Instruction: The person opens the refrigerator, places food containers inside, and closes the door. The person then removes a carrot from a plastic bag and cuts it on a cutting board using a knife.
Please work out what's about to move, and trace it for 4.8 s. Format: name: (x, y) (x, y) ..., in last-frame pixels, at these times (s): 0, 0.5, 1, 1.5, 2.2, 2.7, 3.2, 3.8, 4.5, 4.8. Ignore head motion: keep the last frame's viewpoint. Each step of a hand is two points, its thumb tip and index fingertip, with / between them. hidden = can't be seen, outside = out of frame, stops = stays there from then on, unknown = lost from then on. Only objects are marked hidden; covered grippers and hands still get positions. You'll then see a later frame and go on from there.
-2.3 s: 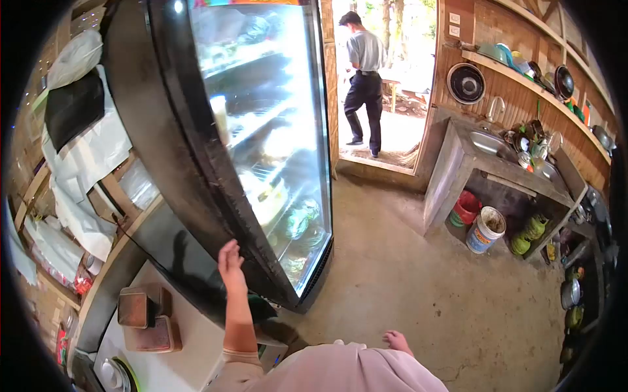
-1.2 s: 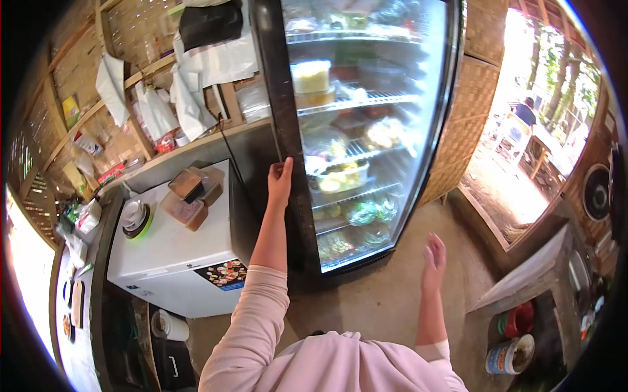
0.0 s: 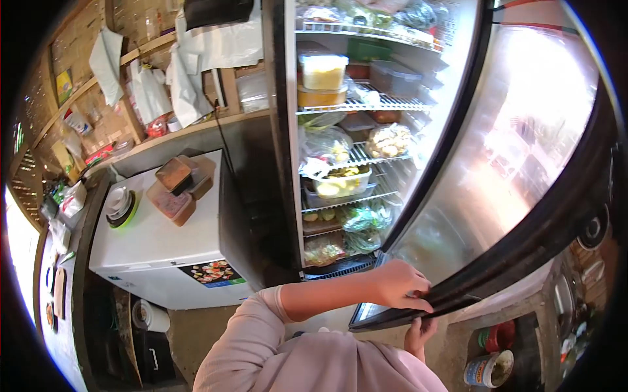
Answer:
glass refrigerator door: (496, 181) (513, 197) (518, 196) (473, 188) stops
small black container of orange food: (174, 174) (174, 174) (174, 174) (174, 174) (174, 174) (174, 174) (173, 174) (165, 192) (156, 241) (159, 236)
left hand: (424, 308)/(419, 293) (485, 291)/(494, 289) (485, 298)/(493, 294) (452, 291)/(462, 282) (235, 218)/(238, 207) (158, 208)/(159, 203) (161, 188)/(161, 185) (155, 205)/(150, 205) (146, 254)/(143, 252) (149, 251)/(146, 248)
right hand: (413, 316)/(429, 300) (491, 313)/(490, 301) (497, 312)/(493, 300) (505, 332)/(509, 322) (305, 230)/(303, 228) (192, 187)/(190, 186) (180, 171)/(183, 160) (176, 184)/(175, 179) (164, 231)/(164, 226) (165, 230)/(168, 223)

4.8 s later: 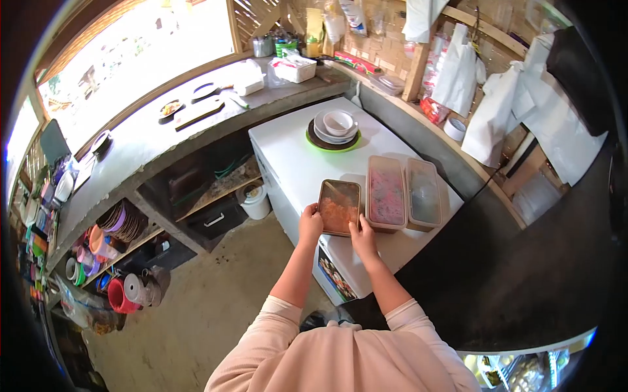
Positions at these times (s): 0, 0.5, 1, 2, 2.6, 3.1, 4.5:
long clear container of red food: (386, 193) (387, 194) (390, 204) (389, 242) (398, 269) (440, 339) hidden
left hand: (316, 211)/(316, 201) (364, 206)/(361, 193) (369, 223)/(369, 212) (361, 243)/(366, 242) (377, 259)/(378, 251) (413, 322)/(422, 304) unknown
right hand: (351, 221)/(360, 213) (402, 219)/(402, 220) (406, 232)/(402, 234) (407, 272)/(404, 269) (412, 304)/(408, 298) (436, 389)/(436, 376) unknown

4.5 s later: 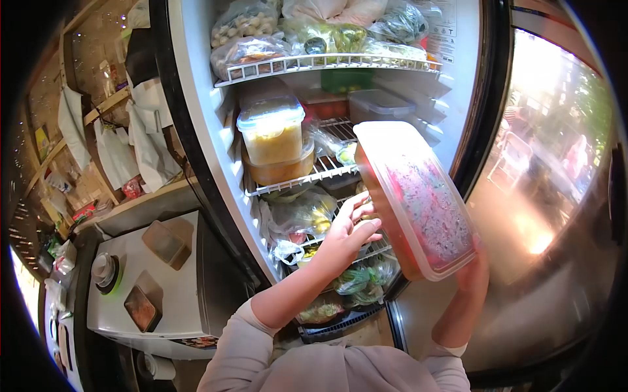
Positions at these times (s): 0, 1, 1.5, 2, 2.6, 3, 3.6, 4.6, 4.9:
long clear container of red food: (414, 199) (409, 135) (383, 135) (377, 136) (367, 128) (362, 126) (347, 131) stops
small clear bag of yellow-green food: (339, 150) (357, 149) hidden hidden hidden hidden (328, 158) stops
left hand: (375, 220)/(367, 192) (354, 160)/(345, 133) (343, 165)/(333, 148) (338, 152)/(324, 146) (354, 148)/(341, 133) (347, 138)/(337, 126) (336, 159)/(336, 139) (146, 279)/(145, 272) (164, 275)/(161, 269)
right hand: (475, 233)/(457, 215) (465, 149)/(445, 138) (439, 141)/(424, 138) (418, 130)/(409, 130) (380, 123)/(383, 123) (373, 124)/(378, 132) (391, 129)/(395, 125) (144, 260)/(134, 250) (168, 243)/(164, 234)

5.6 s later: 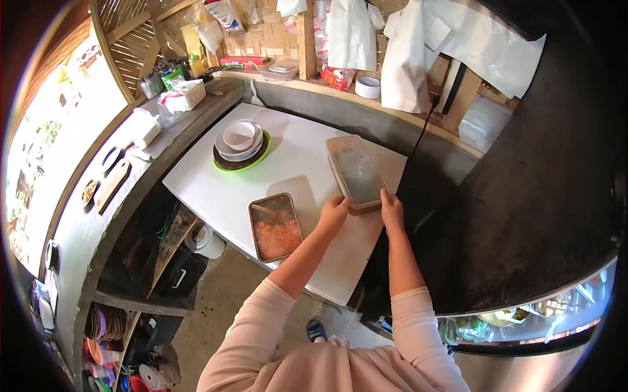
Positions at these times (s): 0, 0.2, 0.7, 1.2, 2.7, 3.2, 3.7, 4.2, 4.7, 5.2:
long clear container of green food: (357, 173) (355, 180) (360, 195) (414, 246) hidden hidden hidden hidden hidden hidden
left hand: (348, 198)/(349, 196) (341, 204)/(343, 203) (342, 225)/(343, 222) (368, 272)/(377, 253) unknown
right hand: (383, 187)/(381, 193) (379, 195)/(378, 204) (389, 212)/(386, 216) (478, 279)/(470, 253) unknown

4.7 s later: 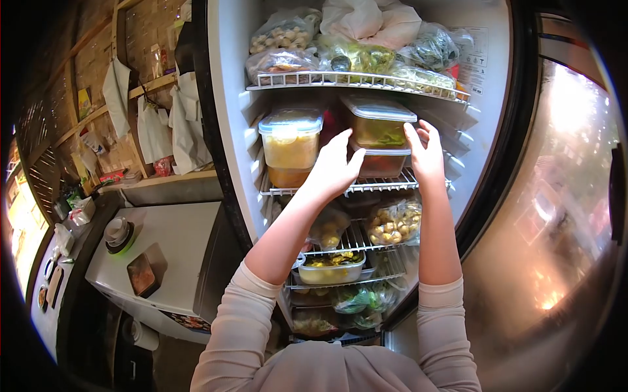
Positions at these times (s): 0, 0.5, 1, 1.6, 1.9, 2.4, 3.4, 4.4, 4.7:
small black container of orange food: (142, 275) (142, 275) (142, 275) (142, 275) (142, 274) (145, 277) (164, 290) (267, 245) (372, 230)
left hand: (361, 149)/(347, 127) (289, 217)/(291, 195) (163, 285)/(159, 278) (121, 285)/(117, 279) (134, 289)/(128, 290) (139, 290)/(137, 291) (154, 307)/(149, 305) (224, 308)/(225, 259) (317, 284)/(319, 237)
right hand: (405, 125)/(419, 119) (339, 205)/(360, 167) (185, 288)/(175, 272) (137, 264)/(135, 245) (149, 274)/(150, 261) (151, 279)/(156, 269) (177, 300)/(179, 284) (305, 280)/(324, 229) (422, 264)/(420, 228)

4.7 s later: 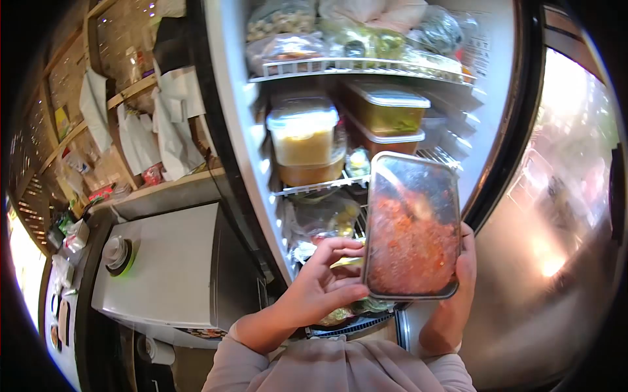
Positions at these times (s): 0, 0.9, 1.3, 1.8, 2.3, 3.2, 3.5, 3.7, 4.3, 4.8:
small black container of orange food: (413, 226) (460, 122) (454, 116) (451, 112) (442, 105) (435, 98) (434, 100) stops
left hand: (364, 289)/(357, 239) (454, 138)/(437, 122) (455, 135)/(435, 114) (454, 139)/(435, 112) (457, 146)/(429, 121) (446, 125)/(426, 106) (445, 127)/(424, 108) (449, 149)/(434, 124) (429, 274)/(437, 218) outside/(505, 348)
right hand: (465, 255)/(449, 216) (486, 118)/(465, 113) (485, 112)/(457, 110) (463, 128)/(455, 115) (449, 111)/(448, 112) (450, 114)/(442, 110) (445, 116)/(440, 109) (452, 129)/(449, 118) (507, 273)/(528, 242) unknown

